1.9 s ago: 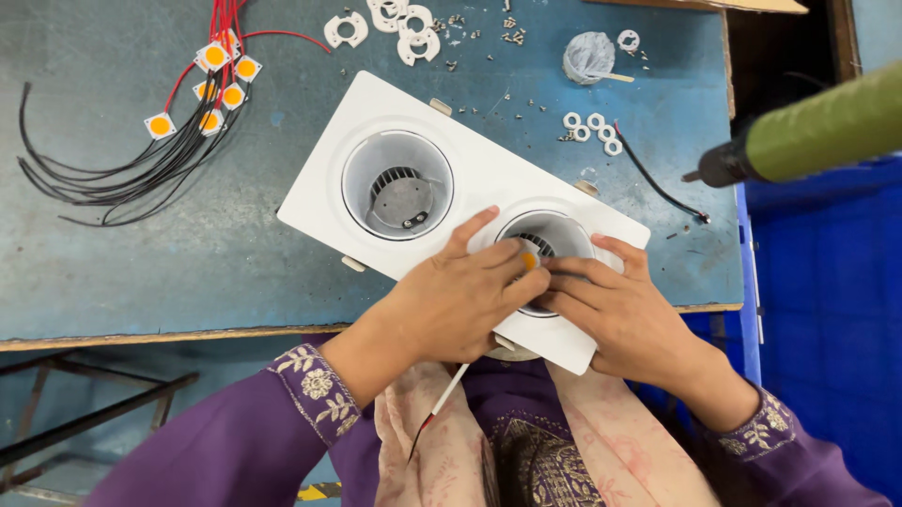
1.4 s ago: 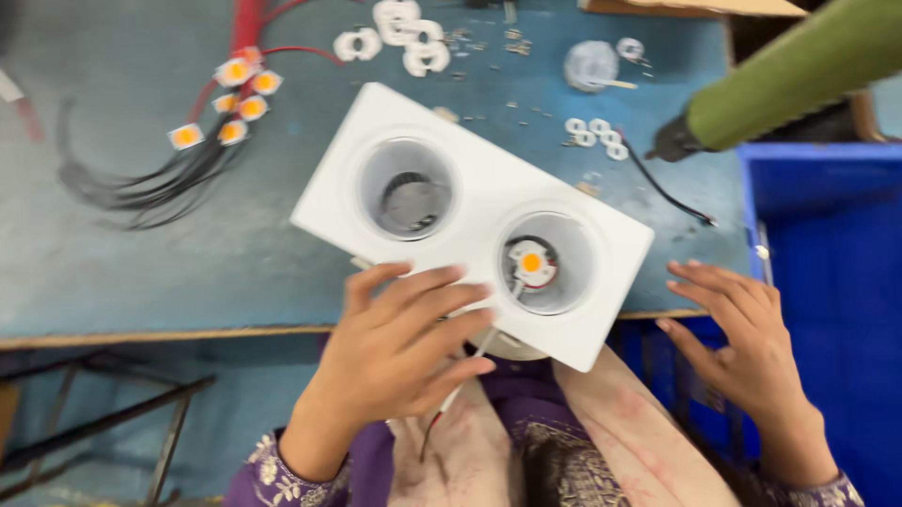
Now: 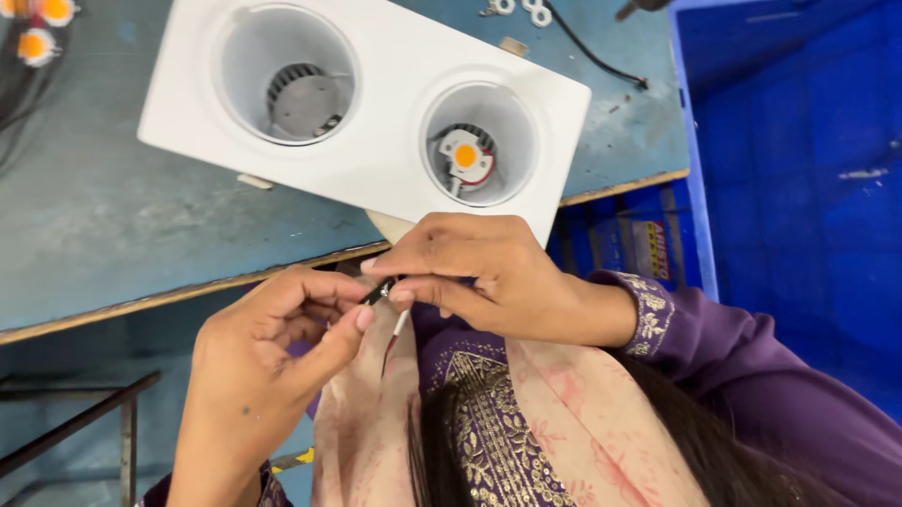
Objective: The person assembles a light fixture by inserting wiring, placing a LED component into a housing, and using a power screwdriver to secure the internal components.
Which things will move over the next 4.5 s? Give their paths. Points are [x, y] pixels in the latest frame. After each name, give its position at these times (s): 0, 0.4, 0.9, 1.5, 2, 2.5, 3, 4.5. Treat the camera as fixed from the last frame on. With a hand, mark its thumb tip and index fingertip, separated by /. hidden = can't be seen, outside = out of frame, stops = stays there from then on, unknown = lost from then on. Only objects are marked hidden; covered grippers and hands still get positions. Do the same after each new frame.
green electric screwdriver: [645, 6] [645, 6] [645, 6] [645, 6] [645, 6] outside [641, 124] [645, 159]
small black and metal piece: [379, 292] [433, 277] [436, 289] [443, 278] [450, 253] hidden hidden hidden
left hand: [361, 320]/[359, 295] [413, 299]/[411, 272] [420, 302]/[414, 287] [433, 294]/[421, 279] [431, 275]/[426, 247] [453, 193]/[450, 203] [487, 174]/[489, 179] [480, 171]/[485, 174]
right hand: [404, 292]/[377, 265] [456, 270]/[435, 262] [458, 275]/[443, 267] [463, 272]/[457, 259] [473, 251]/[472, 231] [721, 89]/[726, 34] [858, 177]/[768, 100] [842, 197]/[749, 81]

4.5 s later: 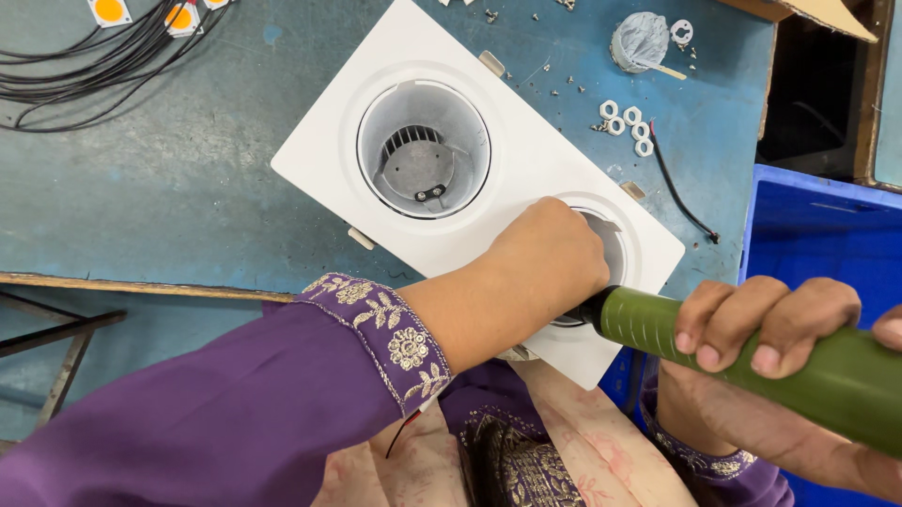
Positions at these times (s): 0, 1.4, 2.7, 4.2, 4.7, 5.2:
green electric screwdriver: [754, 352] [755, 346] [760, 354] [769, 361] [763, 356] [774, 350]
right hand: outside/[888, 334] outside/[865, 335] outside/[876, 345] outside/[854, 345] outside/[854, 325] outside/[887, 318]

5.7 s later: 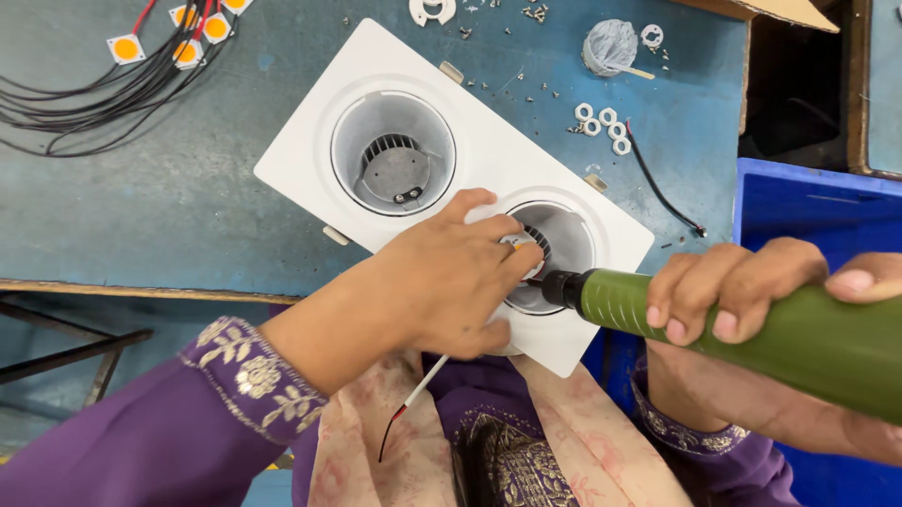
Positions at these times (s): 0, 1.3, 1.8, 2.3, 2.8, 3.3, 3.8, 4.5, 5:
green electric screwdriver: [740, 321] [713, 304] [712, 275] [711, 244] [765, 232] [741, 222] [710, 240] [731, 261] [743, 297]
left hand: [496, 331]/[520, 261] [487, 290]/[539, 218] [500, 274]/[536, 211] [501, 271]/[538, 215] [488, 277]/[529, 206] [485, 269]/[528, 206] [483, 314]/[515, 201] [476, 364]/[510, 241] [489, 300]/[490, 285]
right hand: outside/[846, 285] [841, 389]/[761, 264] [866, 339]/[762, 227] [858, 296]/[711, 203] [865, 307]/[691, 198] [837, 288]/[676, 188] [830, 322]/[659, 201] outside/[766, 220] outside/[787, 259]

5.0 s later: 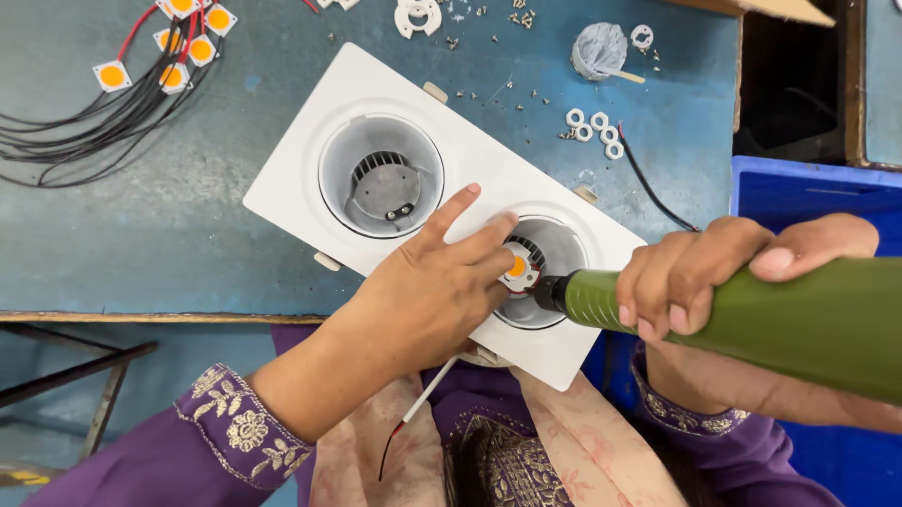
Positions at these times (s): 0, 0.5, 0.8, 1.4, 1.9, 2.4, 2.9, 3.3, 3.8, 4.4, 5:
green electric screwdriver: [733, 313] [707, 316] [693, 311] [682, 300] [668, 297] [690, 273] [662, 221] [699, 234] [795, 290] [779, 309] [720, 306]
white twin-socket light housing: [448, 217] [447, 219] [451, 226] [456, 218] [449, 213] [442, 210] [440, 211] [434, 215] [445, 236] [444, 236] [468, 221]
yellow LED chip in white holder: [516, 266] [516, 272] [516, 280] [518, 277] [512, 273] [512, 267] [506, 270] [501, 272] hidden hidden [534, 276]
left hand: [481, 312]/[482, 296] [486, 303]/[488, 296] [485, 302]/[478, 302] [486, 294]/[483, 292] [476, 293]/[475, 289] [472, 297]/[472, 292] [476, 268]/[503, 218] [475, 313]/[505, 224] [496, 302]/[500, 303] [505, 290]/[504, 296] [480, 376]/[510, 293]
right hand: outside/[777, 276] outside/[750, 276] [883, 392]/[747, 256] [859, 372]/[746, 247] [855, 372]/[708, 258] [846, 339]/[694, 234] [738, 279]/[599, 186] [776, 316]/[644, 196] outside/[862, 227] outside/[881, 236] outside/[783, 263]

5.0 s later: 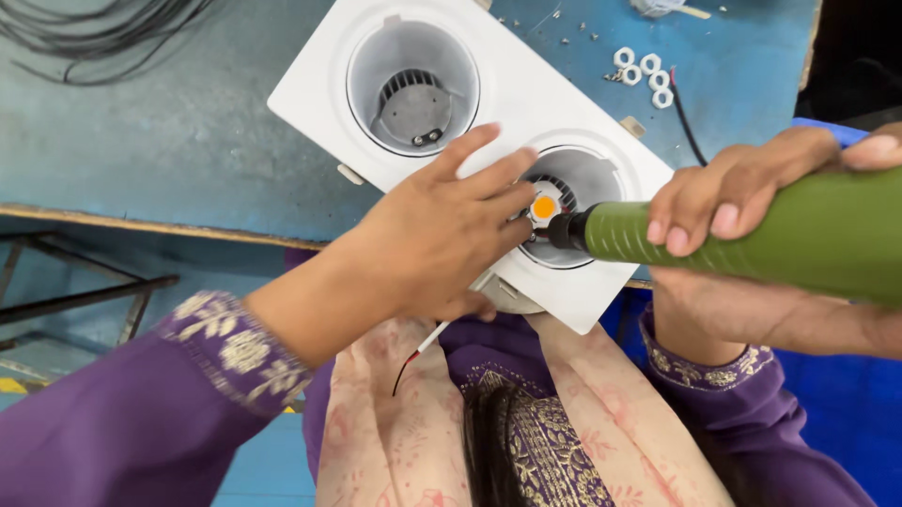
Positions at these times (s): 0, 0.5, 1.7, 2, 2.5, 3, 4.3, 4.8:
green electric screwdriver: [740, 235] [753, 224] [754, 120] [749, 120] [686, 159] [665, 192] [780, 261] [749, 245]
white twin-socket light housing: [476, 145] [470, 150] [479, 142] [479, 141] [481, 146] [466, 147] [473, 126] [472, 126]
yellow LED chip in white holder: [543, 207] [540, 215] [541, 199] [541, 195] hidden hidden [557, 193] [557, 193]
left hand: [481, 308]/[517, 224] [500, 240]/[502, 232] [491, 230]/[497, 234] [496, 231]/[500, 228] [521, 223]/[549, 140] [523, 202]/[543, 125] [515, 203]/[548, 143] [517, 202]/[546, 146]
right hand: outside/[817, 182] outside/[805, 159] outside/[712, 89] outside/[715, 93] [843, 169]/[645, 146] [748, 184]/[639, 180] outside/[848, 229] [895, 311]/[803, 211]

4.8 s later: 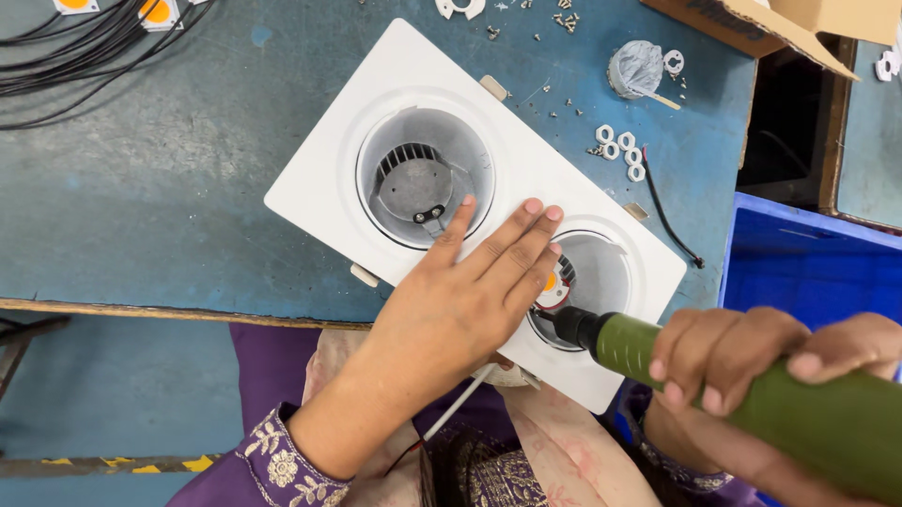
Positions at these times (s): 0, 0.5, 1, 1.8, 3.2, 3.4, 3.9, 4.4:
green electric screwdriver: [747, 387] [619, 343] [649, 351] [895, 301] outside outside [870, 279] [863, 293]
white twin-socket light housing: [476, 220] [465, 219] [471, 219] [493, 234] [493, 240] [489, 238] [482, 232] [482, 231]
left hand: [514, 301]/[549, 248] [528, 305]/[540, 244] [521, 301]/[540, 244] [512, 341]/[570, 247] [506, 363]/[572, 254] [498, 364]/[567, 243] [497, 364]/[555, 268] [498, 356]/[555, 270]
right hand: [882, 481]/[802, 370] [731, 358]/[715, 360] [723, 394]/[721, 406] [896, 427]/[856, 417] outside outside [801, 318]/[789, 239] [827, 332]/[802, 244]

